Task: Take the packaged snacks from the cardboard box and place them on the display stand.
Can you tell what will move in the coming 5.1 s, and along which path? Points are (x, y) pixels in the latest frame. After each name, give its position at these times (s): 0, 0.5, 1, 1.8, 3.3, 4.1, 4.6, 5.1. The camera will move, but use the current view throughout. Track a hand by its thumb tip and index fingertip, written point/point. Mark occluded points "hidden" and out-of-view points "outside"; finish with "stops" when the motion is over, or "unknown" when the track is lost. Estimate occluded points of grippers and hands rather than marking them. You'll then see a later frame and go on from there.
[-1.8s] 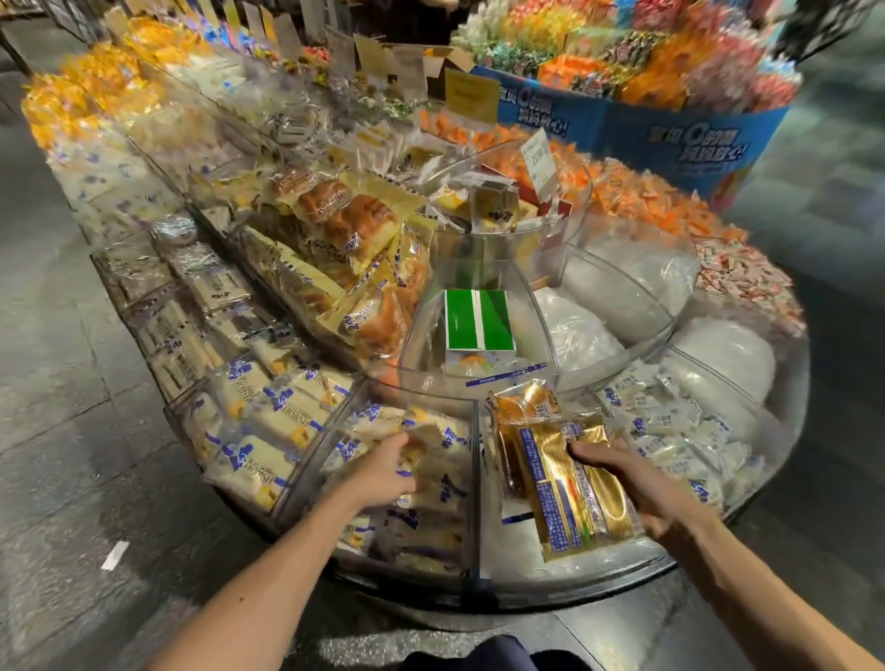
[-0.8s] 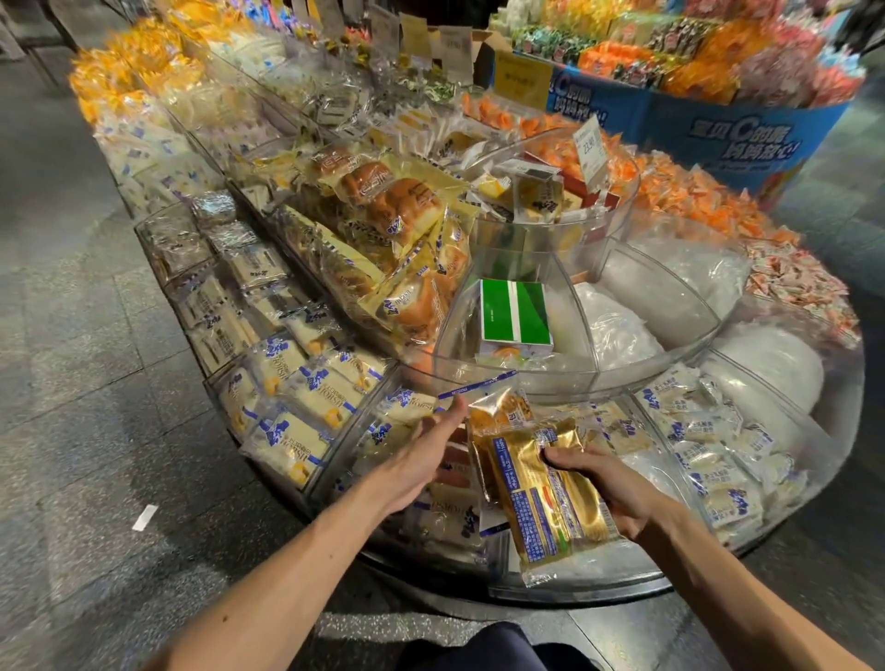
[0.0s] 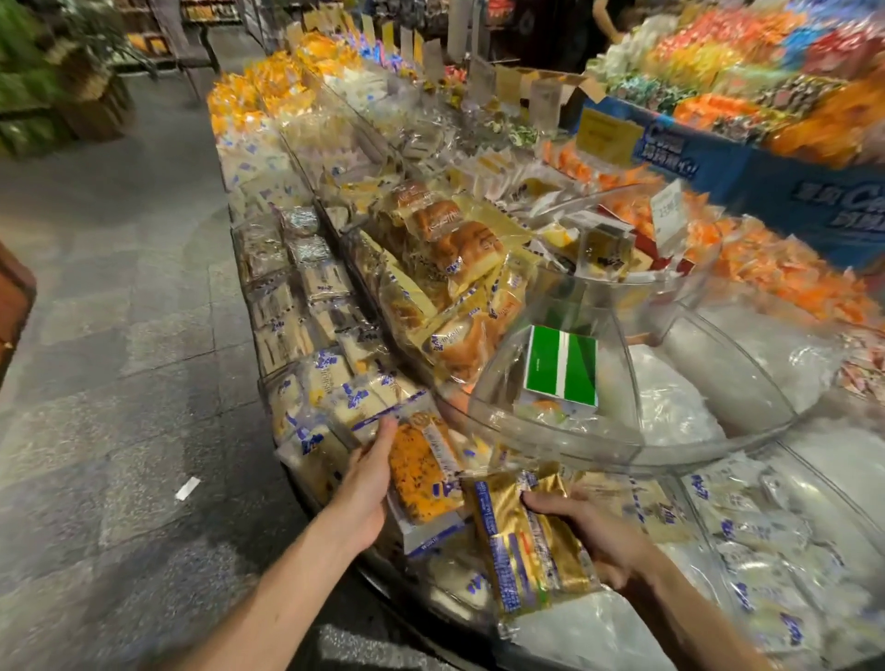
orange cake in clear wrapper: (420, 470) (622, 507) outside (839, 447) (816, 446) (816, 446) hidden hidden
gold-backed toast packet: (528, 540) (746, 569) outside outside (850, 502) (627, 653) (358, 516) (124, 450)
tan toast packet: hidden hidden outside hidden outside (727, 579) (459, 476) (205, 439)
left hand: (395, 413)/(395, 431) (652, 461)/(642, 482) outside/(873, 489) (851, 442)/(842, 418) (868, 509)/(860, 501) outside/(627, 647) (335, 546)/(327, 518) (34, 444)/(73, 458)
right hand: (517, 509)/(508, 509) (749, 539)/(717, 530) outside outside outside/(851, 468) (745, 578)/(694, 562) (468, 474)/(444, 451) (199, 424)/(200, 416)

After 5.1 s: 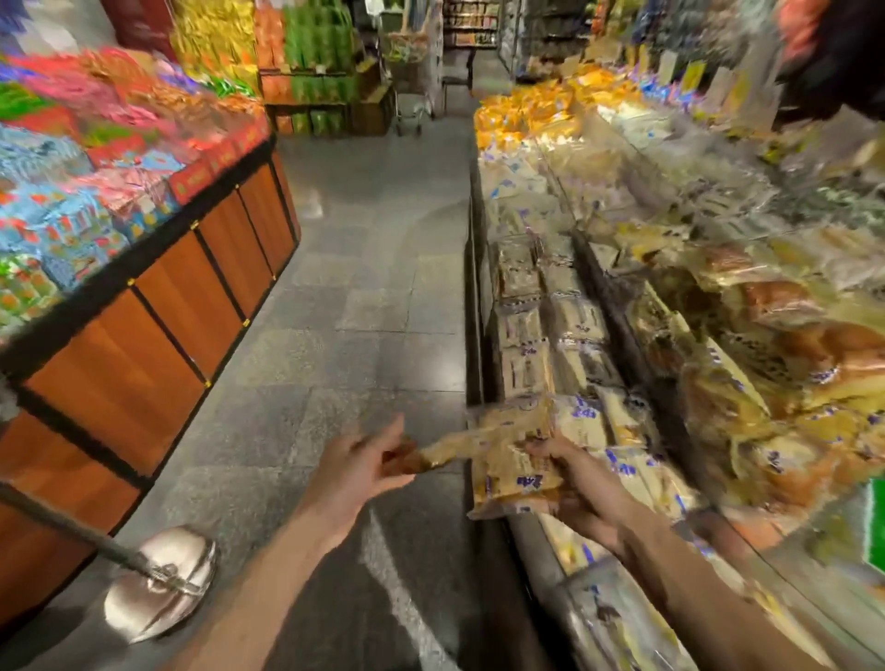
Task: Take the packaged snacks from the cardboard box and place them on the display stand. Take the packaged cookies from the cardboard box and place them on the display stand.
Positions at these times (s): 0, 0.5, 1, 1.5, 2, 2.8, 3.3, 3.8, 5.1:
gold-backed toast packet: (449, 447) (461, 336) (514, 270) (519, 263) (519, 263) (519, 263) (519, 263) hidden hidden
tan toast packet: (516, 468) (499, 305) (551, 255) (568, 259) (543, 242) (514, 216) (508, 208) hidden hidden
left hand: (405, 419)/(412, 436) (452, 335)/(445, 309) (500, 252)/(500, 250) (559, 262)/(563, 259) (560, 238)/(561, 251) (525, 231)/(518, 234) (529, 221)/(531, 221) (457, 241)/(469, 245) outside
right hand: (524, 454)/(507, 438) (505, 332)/(512, 343) (564, 279)/(565, 281) (574, 272)/(582, 276) (551, 259)/(557, 270) (504, 247)/(532, 252) (505, 232)/(533, 241) (413, 264)/(429, 308) outside

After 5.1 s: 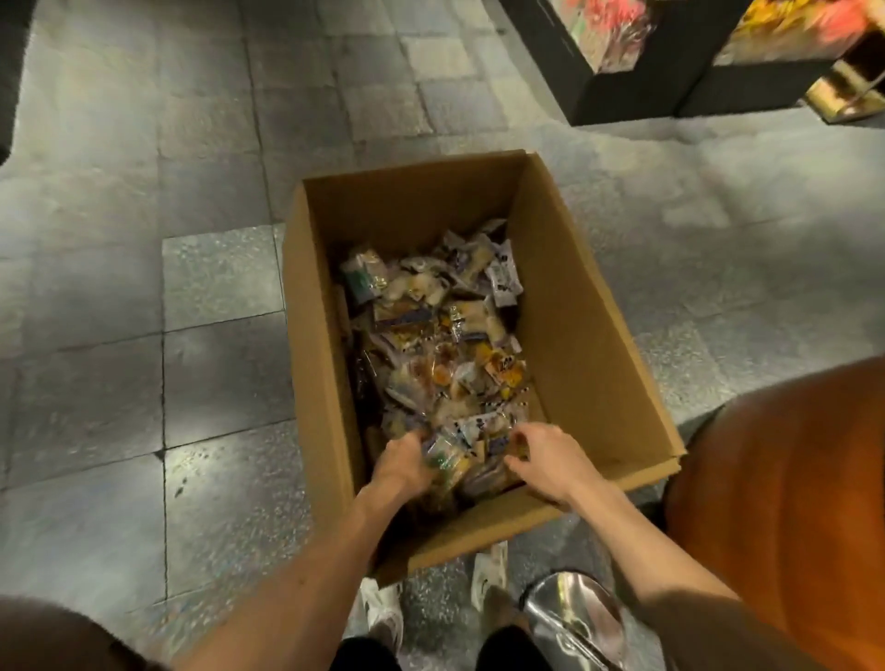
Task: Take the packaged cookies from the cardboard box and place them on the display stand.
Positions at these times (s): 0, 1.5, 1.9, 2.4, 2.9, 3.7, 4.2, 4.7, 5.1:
pale cake packet with green label: (445, 457) (444, 411) (433, 382) (334, 325) hidden hidden hidden hidden hidden
small white snack packet: hidden hidden (471, 420) (419, 366) outside hidden hidden hidden hidden
pale cake packet with green label: hidden (509, 458) (520, 435) (502, 376) outside hidden hidden hidden hidden
left hand: (443, 465)/(429, 443) (449, 446)/(431, 415) (448, 417)/(435, 394) (369, 363)/(367, 341) unknown
right hand: (506, 455)/(511, 439) (508, 448)/(498, 426) (523, 427)/(526, 418) (521, 382)/(523, 372) outside unknown

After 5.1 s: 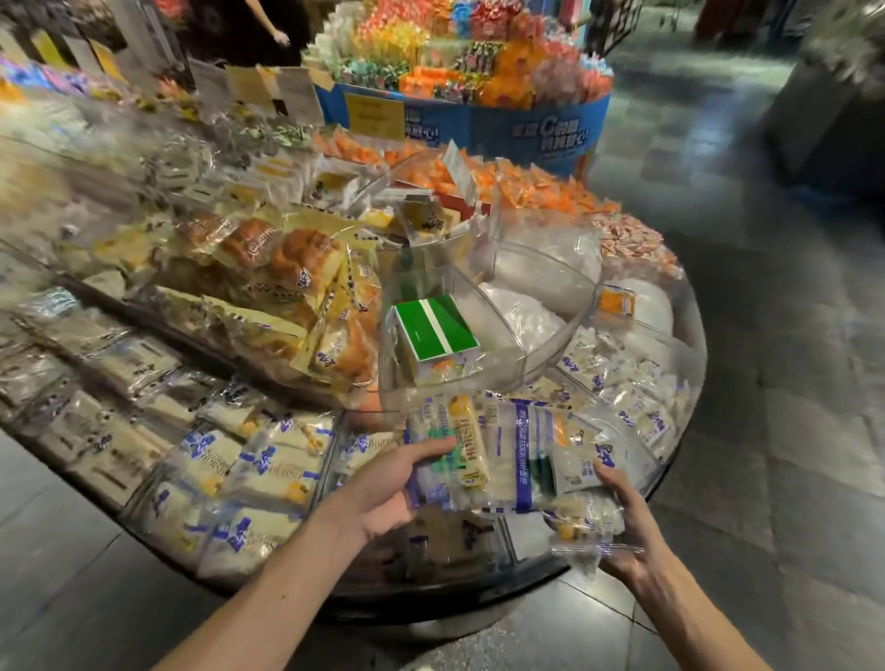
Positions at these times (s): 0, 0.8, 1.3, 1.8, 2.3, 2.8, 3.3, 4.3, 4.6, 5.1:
pale cake packet with green label: (448, 450) (396, 492) (371, 512) stops
tan bread packet with blue stripe: (519, 454) (479, 452) (464, 464) (444, 479) (443, 467) (450, 417) (503, 435) (681, 372) (680, 364) (545, 469)
tan bread packet with blue logo: hidden hidden hidden hidden (513, 440) (512, 440) (577, 434) (730, 334) (711, 311) (631, 330)
small white snack packet: (581, 463) (539, 453) (522, 461) (505, 473) (524, 471) (533, 465) (585, 468) (757, 354) (734, 333) (655, 343)
pale cake packet with green label: (584, 520) (546, 506) (530, 516) (514, 531) (537, 520) (547, 513) (587, 520) (775, 384) (754, 361) (684, 366)
right hand: (597, 487)/(559, 471) (542, 453)/(535, 463) (516, 460)/(510, 468) (511, 500)/(495, 484) (525, 488)/(508, 481) (535, 468)/(521, 468) (575, 480)/(550, 480) (755, 350)/(734, 361) (743, 330)/(704, 348) (651, 346)/(651, 351)

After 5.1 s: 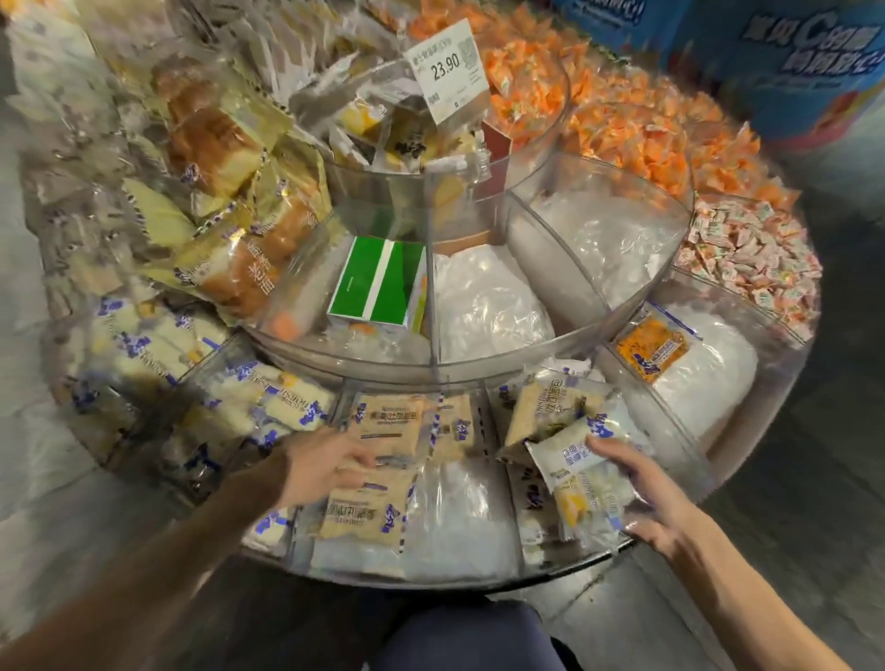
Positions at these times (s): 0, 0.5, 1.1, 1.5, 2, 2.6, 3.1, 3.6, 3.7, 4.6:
tan bread packet with blue logo: (550, 411) (497, 454) (451, 544) (450, 492) (460, 514) stops
small white snack packet: (581, 445) (525, 492) (533, 574) (574, 529) (573, 527) (545, 576) (552, 506) (563, 458) (556, 462) hidden
pale cake packet with green label: (595, 501) (551, 547) (577, 617) (614, 579) (611, 579) (587, 606) (635, 530) (730, 463) (723, 453) (637, 445)
left hand: (365, 482)/(375, 468) (362, 483)/(350, 462) (450, 513)/(443, 473) (422, 495)/(402, 478) (432, 512)/(408, 532) (563, 542)/(547, 500) (569, 490)/(580, 425) (562, 448)/(541, 418) (556, 459)/(530, 434) (656, 449)/(648, 450)
right hand: (570, 445)/(569, 451) (533, 489)/(522, 488) (523, 566)/(520, 573) (574, 529)/(559, 529) (587, 521)/(557, 517) (552, 545)/(534, 569) (621, 511)/(603, 527) (727, 430)/(692, 452) (714, 427)/(680, 439) (630, 427)/(600, 436)

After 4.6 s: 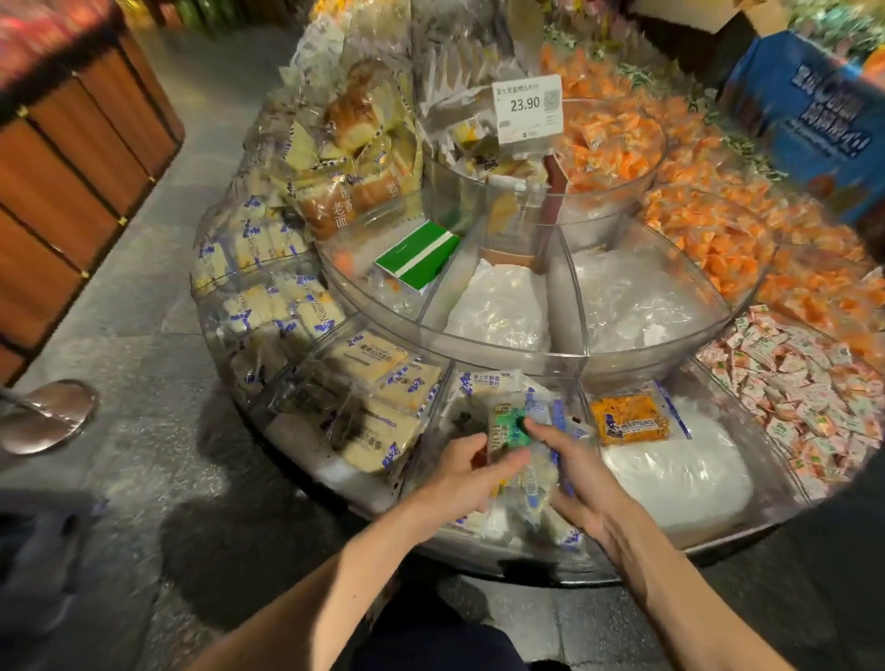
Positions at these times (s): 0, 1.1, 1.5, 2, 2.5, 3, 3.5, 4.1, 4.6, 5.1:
pale cake packet with green label: (526, 450) (260, 294) (293, 287) (295, 283) (295, 283) (295, 283) (295, 283) (295, 283) hidden hidden
small white packet with blue logo: hidden hidden (278, 315) (276, 320) (317, 361) (468, 435) (458, 420) hidden hidden hidden
left hand: (527, 447)/(527, 453) (245, 287)/(238, 266) (287, 266)/(292, 249) (288, 276)/(299, 299) (321, 366)/(329, 348) (455, 427)/(465, 418) (449, 410)/(451, 402) outside outside outside
right hand: (521, 425)/(499, 426) (264, 308)/(265, 323) (299, 273)/(282, 288) (306, 272)/(291, 301) (323, 355)/(354, 362) (476, 441)/(514, 453) (487, 440)/(527, 443) outside outside outside

